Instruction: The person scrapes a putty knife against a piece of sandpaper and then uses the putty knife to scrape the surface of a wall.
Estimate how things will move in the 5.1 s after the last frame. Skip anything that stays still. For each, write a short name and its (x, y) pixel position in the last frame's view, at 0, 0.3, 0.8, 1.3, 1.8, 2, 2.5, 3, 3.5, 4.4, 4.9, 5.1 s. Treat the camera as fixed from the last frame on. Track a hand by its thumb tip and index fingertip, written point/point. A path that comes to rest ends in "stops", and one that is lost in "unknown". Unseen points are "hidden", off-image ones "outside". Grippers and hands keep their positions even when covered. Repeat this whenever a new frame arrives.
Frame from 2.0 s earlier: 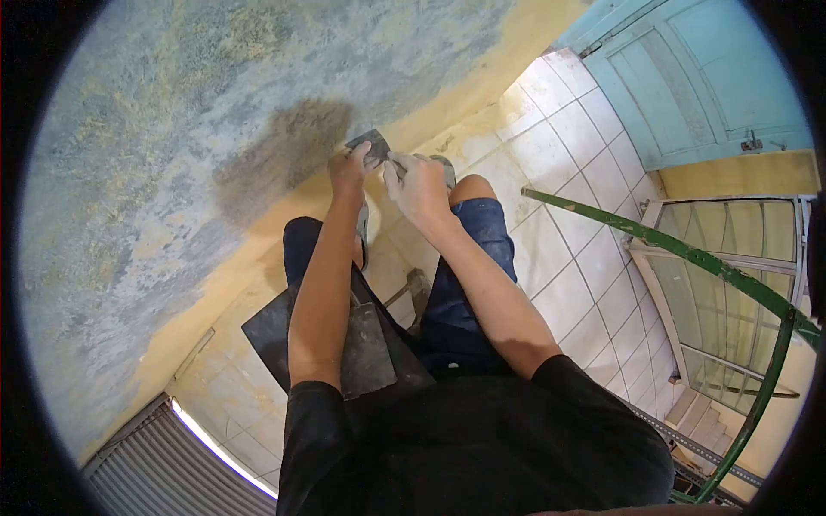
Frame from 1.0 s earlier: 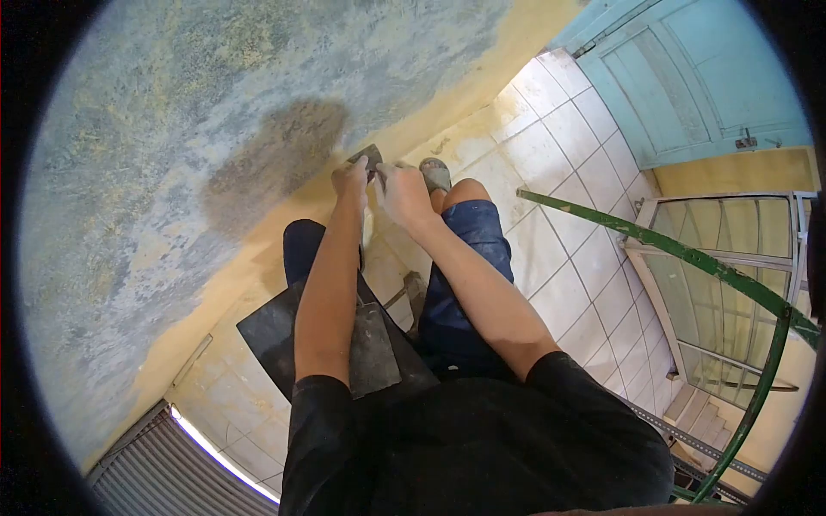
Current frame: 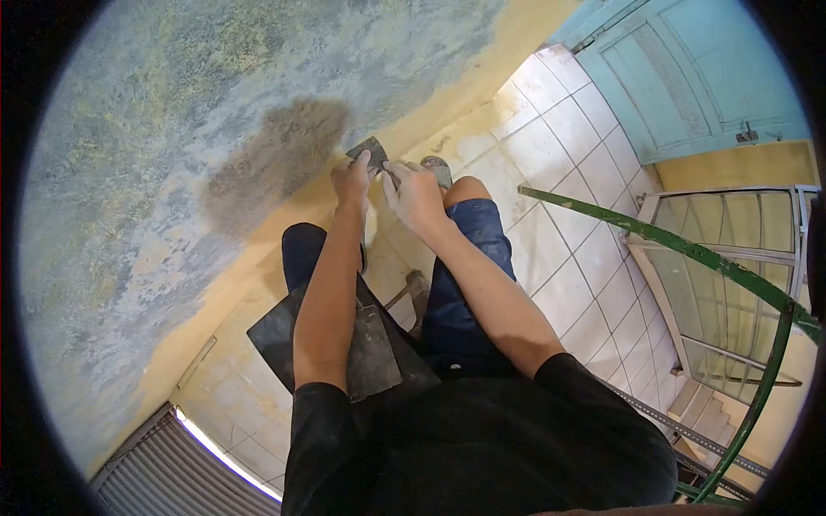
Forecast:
left hand: (368, 150)/(364, 152) (368, 151)/(365, 155) (365, 155)/(360, 157) (361, 152)/(361, 160) (358, 149)/(359, 160) (357, 156)/(358, 168) (361, 154)/(359, 159) (377, 142)/(372, 153) (376, 149)/(374, 159) (382, 147)/(377, 159) stops

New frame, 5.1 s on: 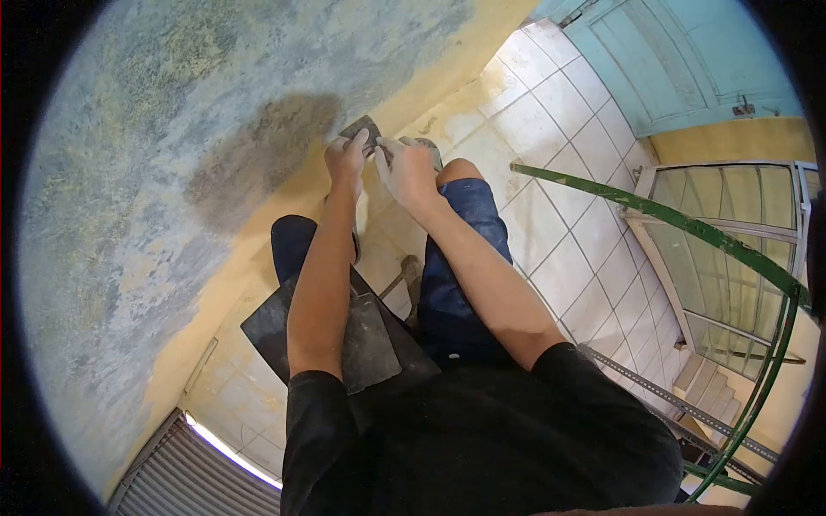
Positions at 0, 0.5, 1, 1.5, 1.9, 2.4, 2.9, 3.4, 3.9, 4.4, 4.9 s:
metal putty knife: (372, 138) (374, 136) (376, 135) (378, 133) (379, 132) (380, 131) (381, 129) (383, 128) (384, 124) (388, 126) (391, 126)
left hand: (366, 131)/(360, 146) (366, 123)/(360, 138) (369, 128)/(362, 143) (369, 127)/(363, 139) (373, 128)/(365, 140) (376, 124)/(370, 136) (375, 121)/(366, 135) (380, 125)/(376, 133) (378, 118)/(372, 131) (384, 124)/(384, 123) (385, 126)/(377, 138)
right hand: (379, 153)/(381, 142) (384, 152)/(385, 142) (383, 152)/(383, 140) (384, 151)/(387, 141) (385, 147)/(388, 138) (389, 149)/(389, 138) (389, 142)/(389, 136) (389, 140)/(390, 138) (394, 140)/(395, 139) (398, 137)/(400, 134) (398, 135)/(402, 128)

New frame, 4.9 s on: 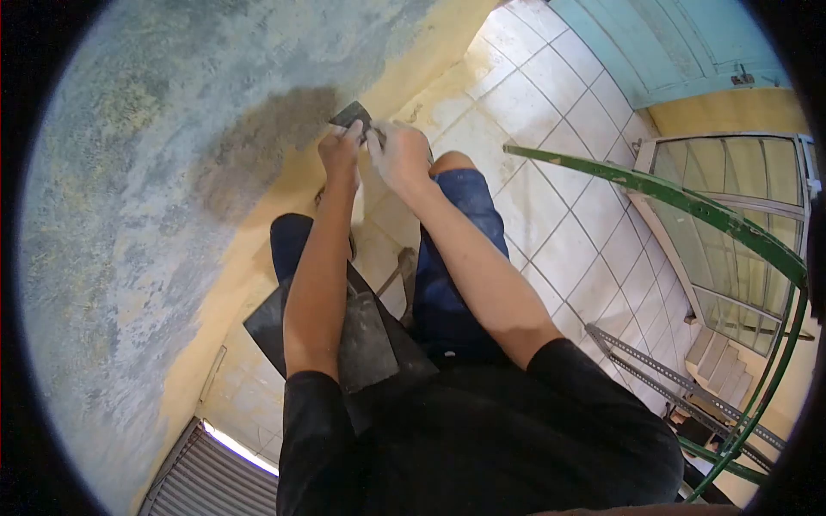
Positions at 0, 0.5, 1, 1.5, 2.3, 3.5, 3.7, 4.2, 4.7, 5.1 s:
metal putty knife: (363, 125) (365, 116) (361, 122) (363, 123) (372, 118) (371, 116) (370, 118) (366, 119) (368, 130) (346, 145)
left hand: (359, 124)/(352, 138) (356, 114)/(350, 126) (356, 121)/(353, 132) (363, 125)/(356, 137) (364, 117)/(360, 122) (363, 118)/(362, 121) (364, 118)/(364, 125) (360, 125)/(360, 131) (361, 126)/(357, 126) (331, 140)/(337, 148)
right hand: (369, 134)/(374, 127) (376, 130)/(379, 127) (371, 134)/(371, 126) (374, 132)/(373, 123) (387, 135)/(385, 125) (379, 132)/(381, 124) (375, 129)/(376, 124) (375, 128)/(379, 129) (375, 150)/(383, 147) (358, 158)/(367, 147)

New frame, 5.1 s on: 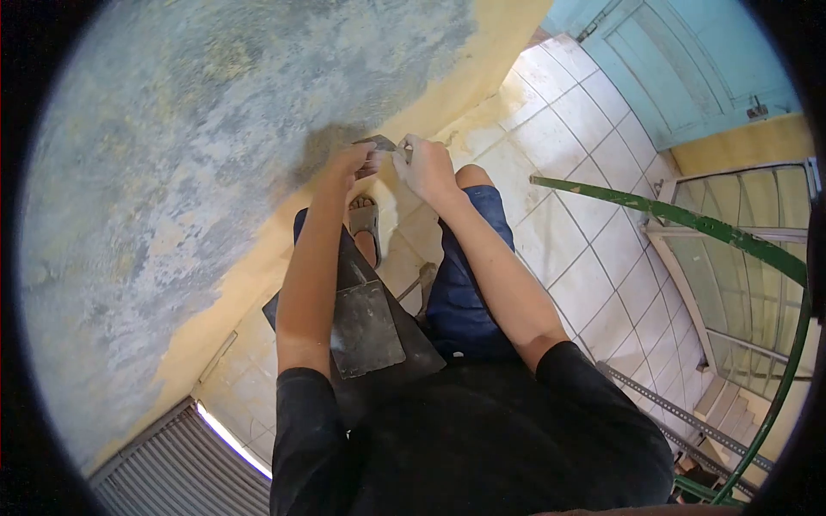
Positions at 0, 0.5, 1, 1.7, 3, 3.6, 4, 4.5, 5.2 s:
metal putty knife: (387, 146) (367, 150) stops
left hand: (374, 142)/(378, 150) (345, 161)/(350, 165) (357, 144)/(362, 154) (356, 145)/(359, 149) (362, 149)/(363, 154) (358, 146)/(358, 150) (362, 145)/(361, 150) (359, 152)/(358, 156) (356, 148)/(356, 153)
right hand: (396, 155)/(405, 148) (381, 163)/(387, 155) (380, 162)/(385, 153) (379, 159)/(384, 156) (379, 158)/(388, 160) (376, 160)/(383, 160) (380, 159)/(385, 156) (378, 165)/(381, 161) (382, 169)/(385, 159)

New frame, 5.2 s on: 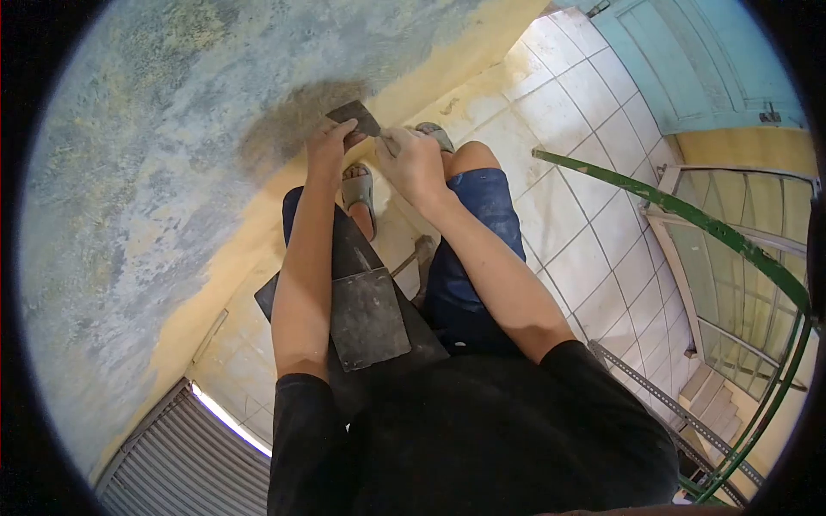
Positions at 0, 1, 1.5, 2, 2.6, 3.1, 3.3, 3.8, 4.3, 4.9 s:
metal putty knife: (366, 125) (368, 129) (358, 123) (361, 127) (358, 130) (358, 128) (362, 128) (356, 126) (356, 129) (349, 132)
left hand: (351, 119)/(351, 124) (352, 119)/(349, 127) (343, 119)/(341, 123) (345, 120)/(343, 123) (341, 126)/(339, 130) (345, 125)/(346, 134) (346, 120)/(344, 130) (342, 117)/(341, 123) (342, 124)/(343, 131) (334, 125)/(333, 133)
right hand: (381, 144)/(385, 133) (377, 144)/(381, 136) (364, 130)/(372, 133) (371, 136)/(377, 136) (367, 141)/(373, 142) (367, 142)/(372, 138) (375, 142)/(381, 138) (366, 139)/(374, 141) (366, 140)/(372, 142) (357, 145)/(364, 142)

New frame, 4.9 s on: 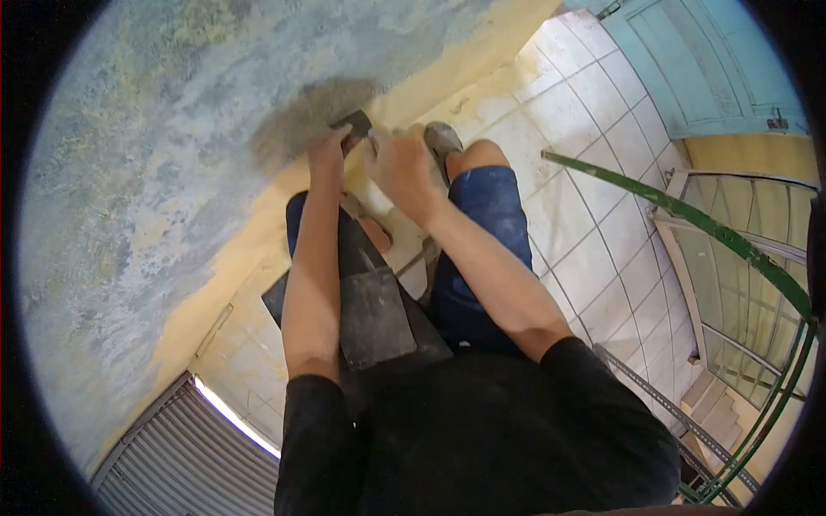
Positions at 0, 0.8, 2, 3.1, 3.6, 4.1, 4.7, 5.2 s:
metal putty knife: (360, 129) (367, 129) (378, 124) (373, 127) (369, 129) (366, 133) stops
left hand: (345, 122)/(344, 130) (352, 128)/(349, 134) (366, 118)/(364, 126) (357, 123)/(356, 131) (355, 122)/(348, 128) (352, 128)/(348, 137) stops
right hand: (367, 142)/(375, 140) (373, 140)/(380, 141) (384, 134)/(388, 128) (380, 138)/(386, 133) (376, 146)/(381, 141) (372, 146)/(379, 147) (371, 153)/(378, 151) (369, 153)/(376, 150)

